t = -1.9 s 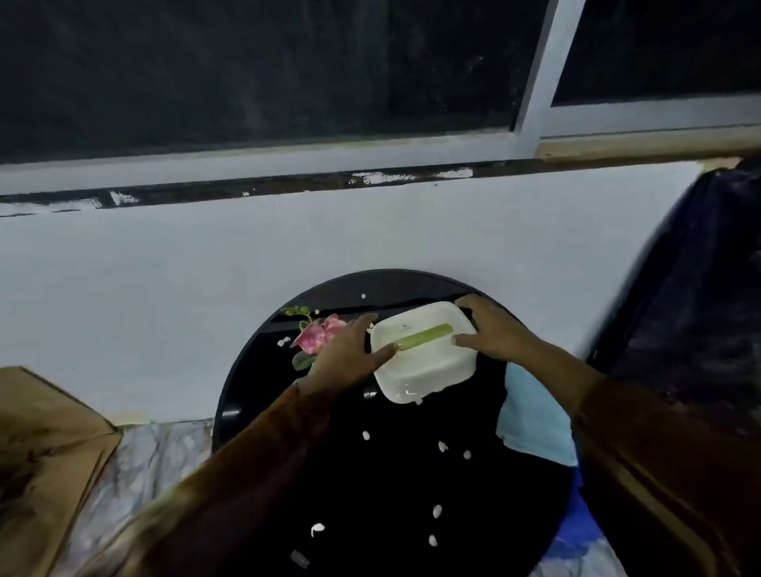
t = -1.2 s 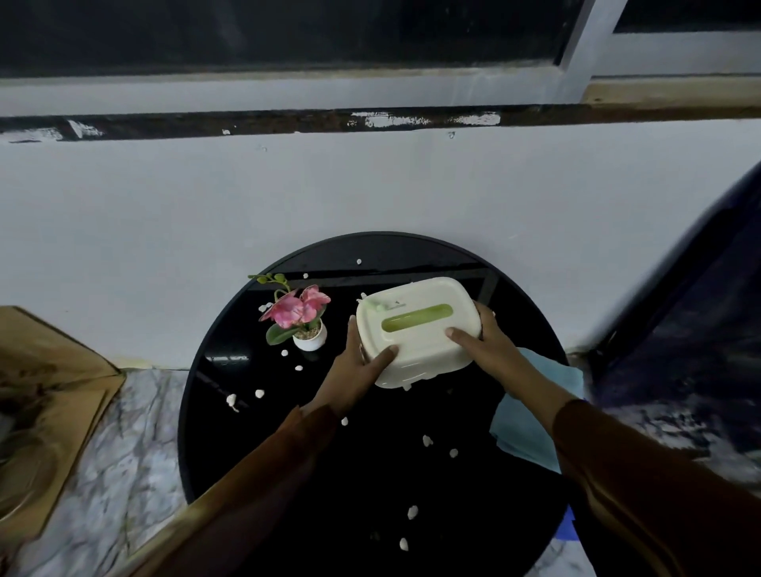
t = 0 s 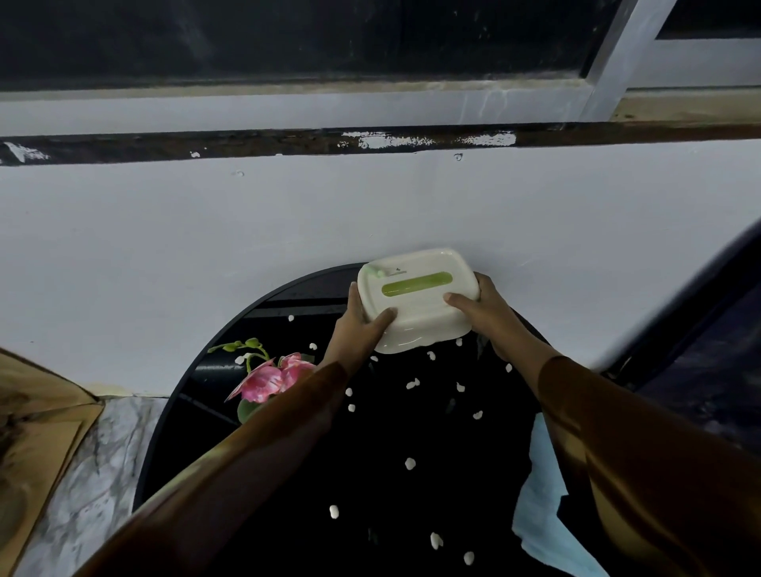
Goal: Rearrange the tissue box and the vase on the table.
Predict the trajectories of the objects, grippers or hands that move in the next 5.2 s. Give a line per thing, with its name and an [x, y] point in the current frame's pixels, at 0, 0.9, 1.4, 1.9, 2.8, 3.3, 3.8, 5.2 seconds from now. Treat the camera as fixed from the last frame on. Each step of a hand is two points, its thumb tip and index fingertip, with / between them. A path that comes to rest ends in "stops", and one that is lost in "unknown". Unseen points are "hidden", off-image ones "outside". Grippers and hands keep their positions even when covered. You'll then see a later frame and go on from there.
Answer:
small white vase with pink orchid: [274, 383] [274, 383] [274, 383] [274, 383] [280, 378] [291, 308] [296, 283] [299, 284]
left hand: [397, 310]/[367, 280] [398, 326]/[361, 278] [278, 455]/[273, 405] [240, 449]/[215, 406] [258, 413]/[217, 375] [263, 366]/[233, 332] [264, 364]/[240, 327] [300, 456]/[285, 394]
right hand: [444, 293]/[462, 275] [457, 297]/[478, 262] [347, 428]/[370, 375] [288, 442]/[321, 395] [277, 395]/[307, 374] [285, 332]/[311, 319] [291, 305]/[314, 294] [365, 409]/[377, 387]

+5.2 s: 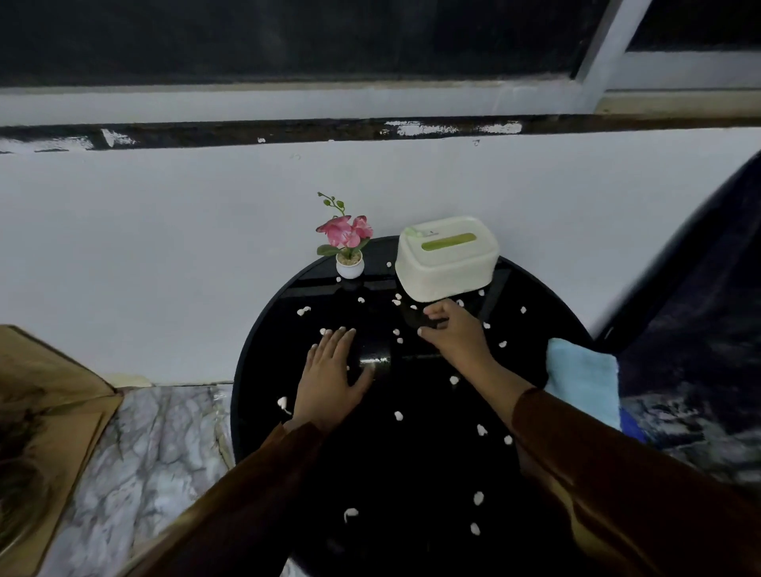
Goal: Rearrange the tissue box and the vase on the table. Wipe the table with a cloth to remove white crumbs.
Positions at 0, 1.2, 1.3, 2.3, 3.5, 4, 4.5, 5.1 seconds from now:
light blue cloth: [583, 381] [566, 385] [568, 385] [555, 388] [543, 390] [488, 522] [499, 405] [462, 416]
left hand: [380, 363]/[356, 326] [488, 420]/[453, 371] [487, 421]/[453, 372] [472, 458]/[426, 402] [435, 495]/[396, 436] [412, 509]/[375, 448] [409, 508]/[375, 445] [405, 490]/[373, 435]
right hand: [424, 331]/[430, 317] [543, 381]/[574, 353] [546, 377]/[574, 350] [561, 390]/[561, 361] [539, 394]/[536, 364] [501, 565]/[467, 527] [492, 414]/[481, 386] [454, 431]/[445, 401]

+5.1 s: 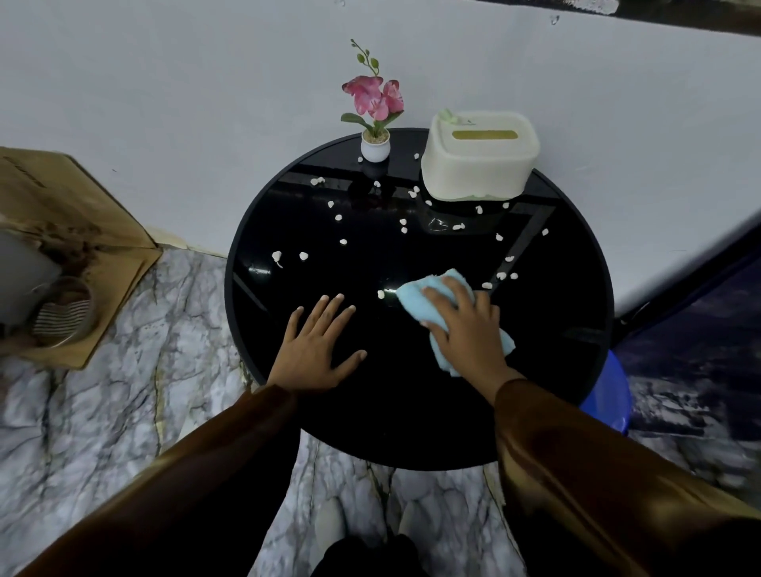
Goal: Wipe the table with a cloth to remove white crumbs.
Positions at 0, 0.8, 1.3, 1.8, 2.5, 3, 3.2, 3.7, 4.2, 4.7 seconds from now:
light blue cloth: [445, 316] [468, 312] [343, 388] [414, 304] [341, 306] [430, 284] [439, 284] [303, 314] [318, 302] [345, 267]
left hand: [364, 351]/[352, 303] [346, 337]/[336, 288] [275, 332]/[269, 292] [271, 327]/[270, 294] [262, 311]/[244, 275] [262, 312]/[243, 273] [259, 310]/[245, 271] [245, 284]/[236, 250] [232, 282]/[229, 247] [229, 275]/[230, 239]
right hand: [429, 319]/[429, 292] [452, 314]/[453, 290] [328, 413]/[318, 380] [397, 302]/[403, 277] [325, 309]/[332, 282] [413, 278]/[426, 253] [430, 271]/[446, 252] [288, 329]/[294, 300] [304, 308]/[313, 283] [330, 258]/[348, 245]

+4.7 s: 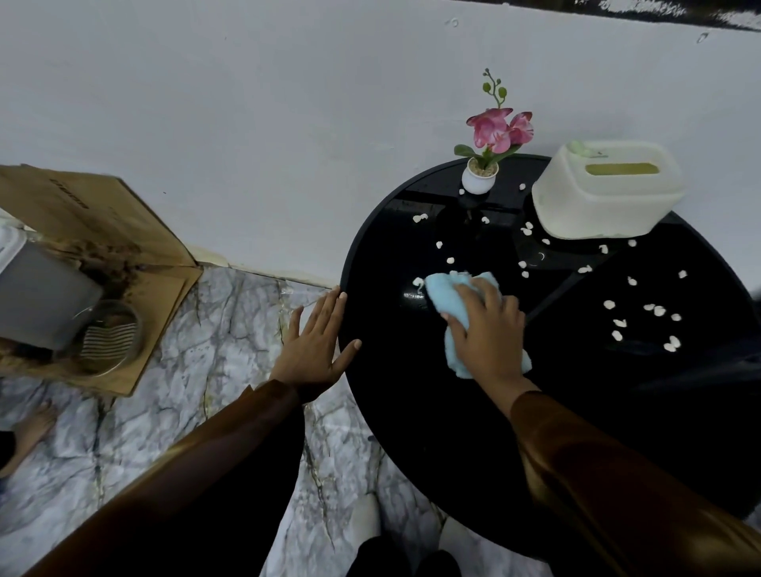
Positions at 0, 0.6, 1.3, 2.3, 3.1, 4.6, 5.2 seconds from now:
light blue cloth: [468, 319] [390, 301] [468, 273] [446, 265] [438, 228] [507, 251] [516, 262]
left hand: [358, 338]/[340, 290] [363, 330]/[338, 280] [378, 298]/[355, 248] [375, 278]/[358, 232] [379, 267]/[365, 224] [409, 259]/[391, 217] [417, 263]/[398, 220]
right hand: [453, 311]/[467, 293] [371, 299]/[378, 274] [453, 261]/[471, 239] [429, 262]/[442, 241] [422, 214]/[438, 199] [498, 238]/[519, 228] [506, 242]/[526, 235]

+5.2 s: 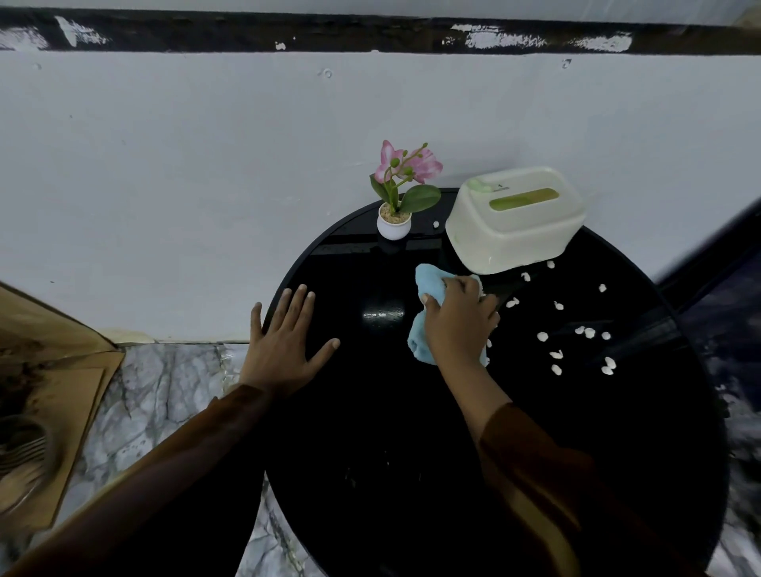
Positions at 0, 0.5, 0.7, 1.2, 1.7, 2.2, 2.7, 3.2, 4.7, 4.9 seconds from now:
small white vase with pink orchid: [397, 200] [397, 200] [397, 200] [397, 200] [397, 200] [397, 200] [397, 204] [391, 206] [268, 203] [267, 207]
light blue cloth: [442, 310] [429, 315] [480, 323] [427, 352] [453, 315] [436, 311] [437, 312] [438, 313] [402, 225] [404, 228]
left hand: [336, 337]/[310, 289] [362, 352]/[335, 298] [362, 352]/[334, 298] [362, 353]/[334, 299] [369, 321]/[341, 282] [405, 241]/[372, 213] [414, 228]/[378, 200] [402, 225]/[379, 215] [288, 227]/[261, 213] [287, 232]/[260, 218]
right hand: [428, 292]/[447, 279] [403, 310]/[428, 282] [461, 310]/[486, 290] [399, 360]/[419, 330] [433, 306]/[447, 280] [418, 306]/[430, 291] [420, 307]/[432, 290] [420, 307]/[431, 289] [390, 215]/[408, 200] [385, 226]/[409, 209]

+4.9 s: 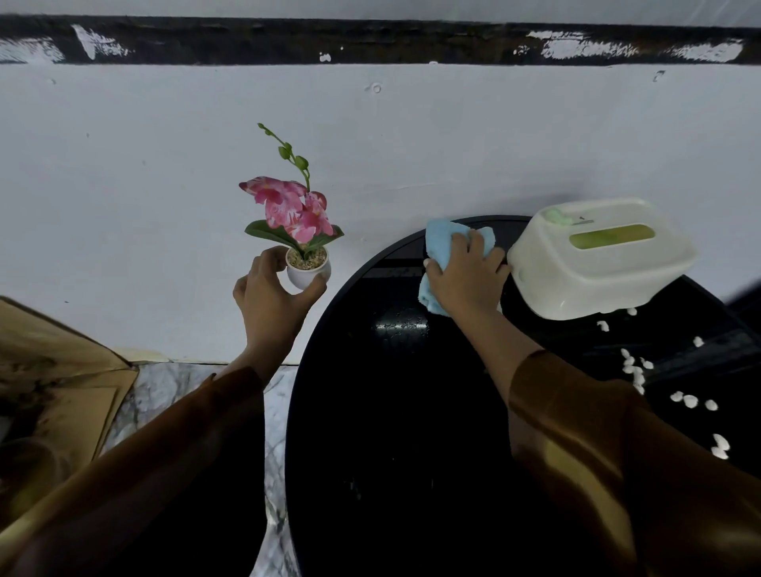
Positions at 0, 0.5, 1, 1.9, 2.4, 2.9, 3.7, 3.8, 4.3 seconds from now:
small white vase with pink orchid: [302, 242] [299, 242] [309, 252] [396, 263] [432, 264] [433, 274] stops
light blue cloth: [453, 262] [387, 290] [472, 326] [488, 343] [542, 377] [595, 367] [611, 426] [632, 425] [654, 448]
left hand: [324, 271]/[293, 253] [323, 272]/[292, 257] [332, 281]/[300, 265] [414, 288]/[381, 276] [444, 285]/[407, 278] [449, 293]/[402, 292] [486, 386]/[439, 347] [487, 386]/[440, 348] [534, 407]/[480, 359]
right hand: [432, 260]/[459, 240] [365, 280]/[378, 253] [461, 311]/[484, 293] [474, 340]/[500, 315] [524, 372]/[551, 348] [588, 355]/[610, 330] [594, 426]/[606, 382] [616, 423]/[625, 380] [631, 464]/[628, 422]

